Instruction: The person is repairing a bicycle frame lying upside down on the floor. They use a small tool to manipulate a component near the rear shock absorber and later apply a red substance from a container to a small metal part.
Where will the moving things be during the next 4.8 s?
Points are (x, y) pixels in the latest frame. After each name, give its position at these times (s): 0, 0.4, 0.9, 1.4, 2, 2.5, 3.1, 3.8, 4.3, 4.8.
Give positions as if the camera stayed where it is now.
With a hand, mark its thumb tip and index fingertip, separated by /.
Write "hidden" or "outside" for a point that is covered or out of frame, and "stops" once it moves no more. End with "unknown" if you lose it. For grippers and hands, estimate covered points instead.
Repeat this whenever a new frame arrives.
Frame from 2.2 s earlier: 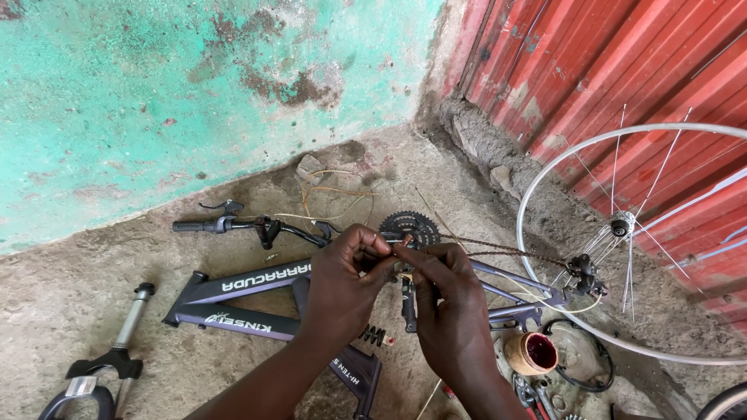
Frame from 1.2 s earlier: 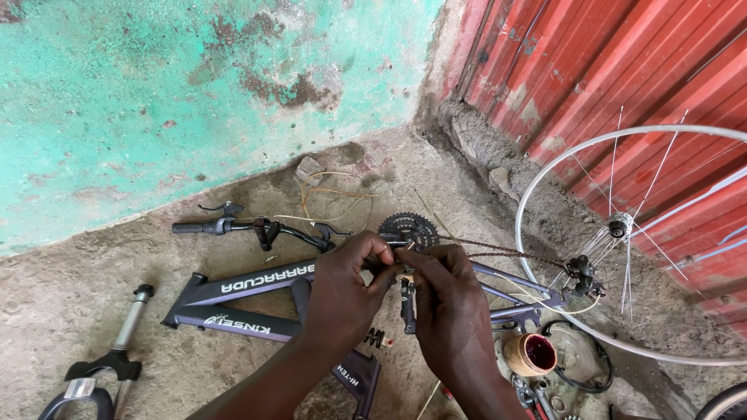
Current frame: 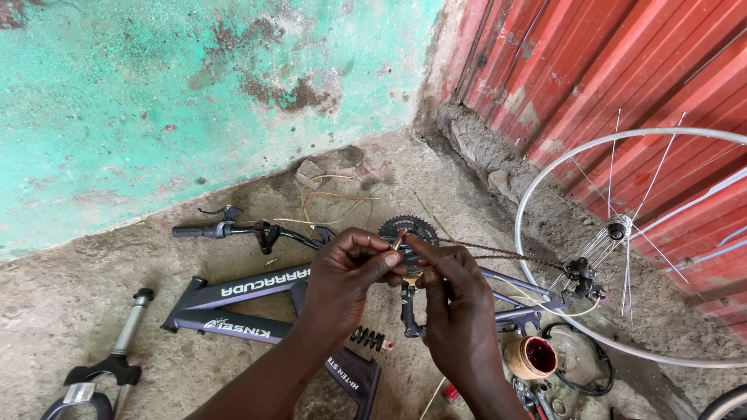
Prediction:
small metal bolt: (398, 240) (398, 238) (401, 239) (405, 245) (412, 254) (410, 252) (401, 245) (405, 248) stops
left hand: (392, 260)/(386, 251) (388, 257)/(386, 250) (390, 259)/(387, 253) (394, 264)/(391, 258) (403, 273)/(396, 264) (399, 271)/(395, 260) (391, 265)/(387, 254) (395, 267)/(391, 257) stops
right hand: (427, 277)/(406, 241) (423, 279)/(402, 243) (420, 278)/(401, 245) (435, 270)/(418, 233) (508, 248)/(420, 233) (504, 250)/(412, 237) (509, 251)/(412, 242) (499, 250)/(412, 242) (477, 258)/(415, 259) (473, 257)/(419, 251)

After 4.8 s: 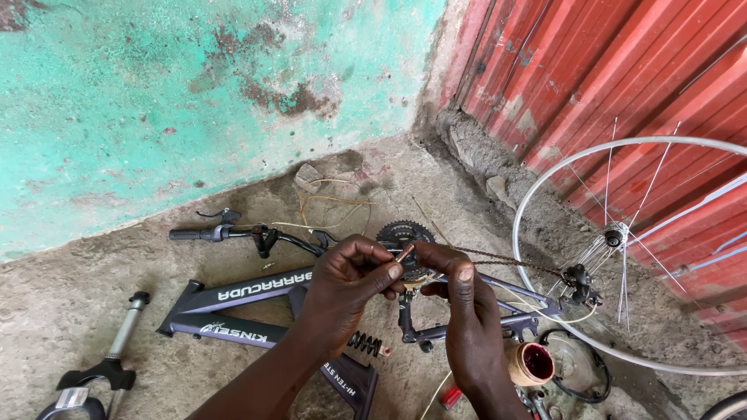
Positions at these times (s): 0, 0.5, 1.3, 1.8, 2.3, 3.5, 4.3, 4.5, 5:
left hand: (395, 273)/(389, 263) (393, 274)/(385, 262) (392, 272)/(384, 262) (392, 276)/(382, 261) (394, 280)/(387, 265) (395, 286)/(390, 278) (395, 283)/(390, 278) (395, 283)/(388, 279) (399, 289)/(394, 281)
right hand: (470, 262)/(417, 255) (441, 274)/(407, 261) (428, 276)/(411, 253) (459, 269)/(419, 252) (473, 266)/(416, 257) (516, 249)/(418, 254) (506, 254)/(417, 255) (501, 261)/(414, 254) (480, 268)/(411, 257)

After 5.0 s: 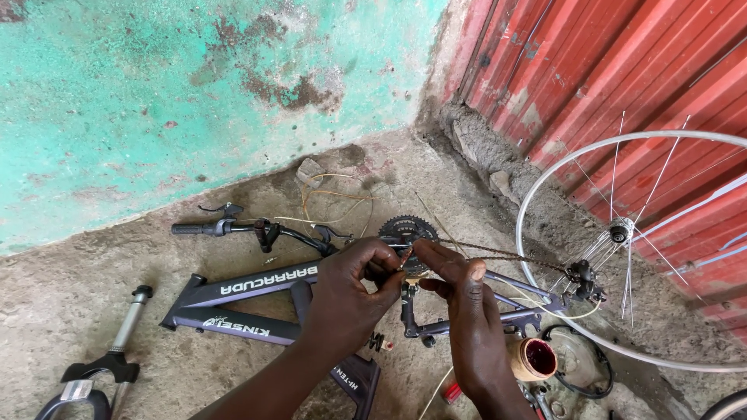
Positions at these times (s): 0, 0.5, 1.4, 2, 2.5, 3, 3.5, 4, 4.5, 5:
small metal bolt: (405, 257) (433, 277) (466, 354) (444, 394) (401, 381) (377, 348) (376, 371) (373, 378) stops
purple bicycle frame: (303, 275) (303, 275) (303, 275) (303, 275) (303, 275) (303, 275) (398, 260) (384, 263) (378, 263) (373, 267)
dirty dark rag: hidden outside outside outside (567, 415) (499, 348) stops
left hand: (401, 285)/(397, 277) (426, 300)/(420, 291) (454, 367)/(457, 359) (430, 406)/(432, 395) (390, 394)/(393, 384) (370, 360)/(371, 353) (368, 384)/(369, 378) (367, 390)/(367, 385) stops
right hand: (484, 264)/(413, 253) (578, 258)/(533, 249) (495, 379)/(488, 367) outside outside (454, 402)/(457, 402) (468, 352)/(477, 325) (461, 350)/(474, 343) (453, 354)/(464, 344) (405, 391)/(405, 380)

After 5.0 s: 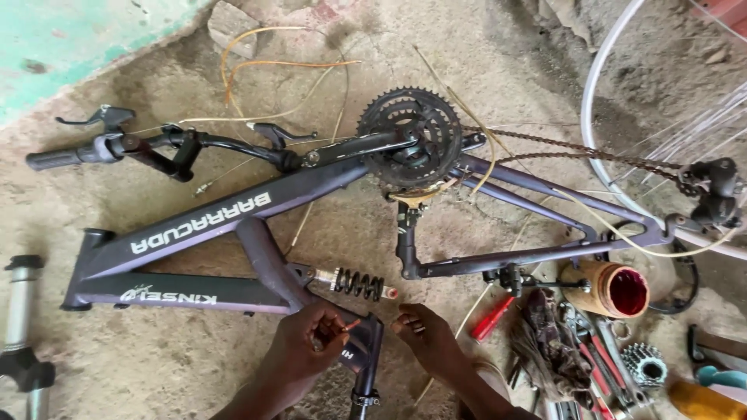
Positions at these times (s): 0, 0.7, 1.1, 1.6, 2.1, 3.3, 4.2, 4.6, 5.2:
small metal bolt: (351, 325) (351, 329) (353, 332) (355, 331) (351, 336) (368, 339) (366, 332) (356, 325) (355, 322)
tan tub of red grease: (606, 288) (606, 288) (606, 288) (606, 288) (606, 288) (644, 308) (666, 332) stops
left hand: (345, 343)/(343, 334) (346, 346)/(343, 335) (348, 348)/(346, 338) (350, 349)/(346, 337) (346, 351)/(343, 343) (360, 356)/(358, 343) (359, 349)/(358, 339) (349, 340)/(348, 333) (349, 339)/(345, 331)
right hand: (398, 328)/(398, 310) (386, 317)/(376, 313) (377, 305)/(362, 307) (381, 297)/(370, 294) (506, 307)/(516, 308) (661, 306)/(700, 334) (620, 318)/(644, 309) (454, 278)/(473, 254) (449, 282)/(458, 274)

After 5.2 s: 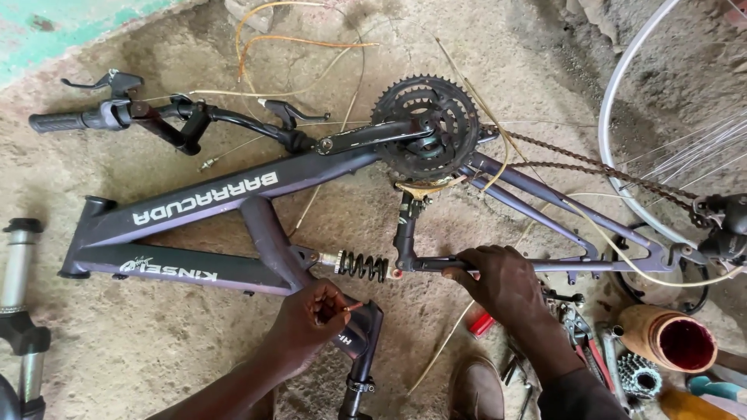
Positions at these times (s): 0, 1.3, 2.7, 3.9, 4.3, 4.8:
small metal bolt: (354, 307) (393, 301) (438, 287) (413, 302) (417, 305) (421, 307)
left hand: (347, 323)/(344, 315) (376, 324)/(380, 318) (387, 287)/(382, 264) (384, 277)/(387, 262) stops
right hand: (452, 273)/(461, 266) (387, 328)/(394, 312) (436, 304)/(445, 301) (414, 318)/(420, 312) (420, 318)/(420, 310) (429, 311)/(421, 308)

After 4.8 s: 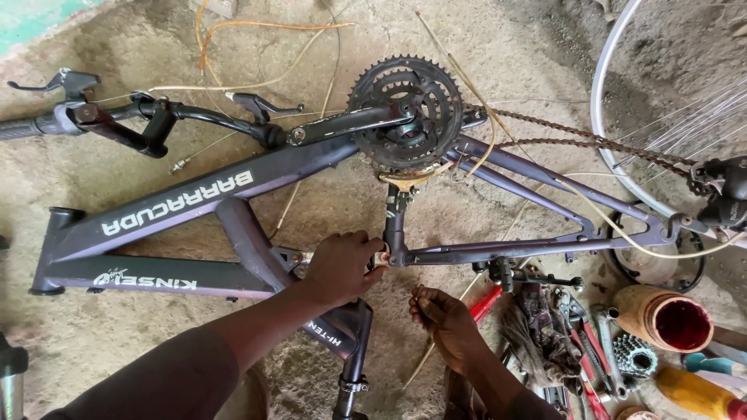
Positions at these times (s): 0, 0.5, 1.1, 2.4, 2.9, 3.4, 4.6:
small metal bolt: (414, 296) (425, 282) stops
right hand: (423, 300)/(416, 297) (424, 292)/(429, 282) (421, 287)/(423, 281) (420, 291)/(422, 281) (423, 297)/(432, 278) (604, 286)/(559, 267) (604, 229)/(568, 245)

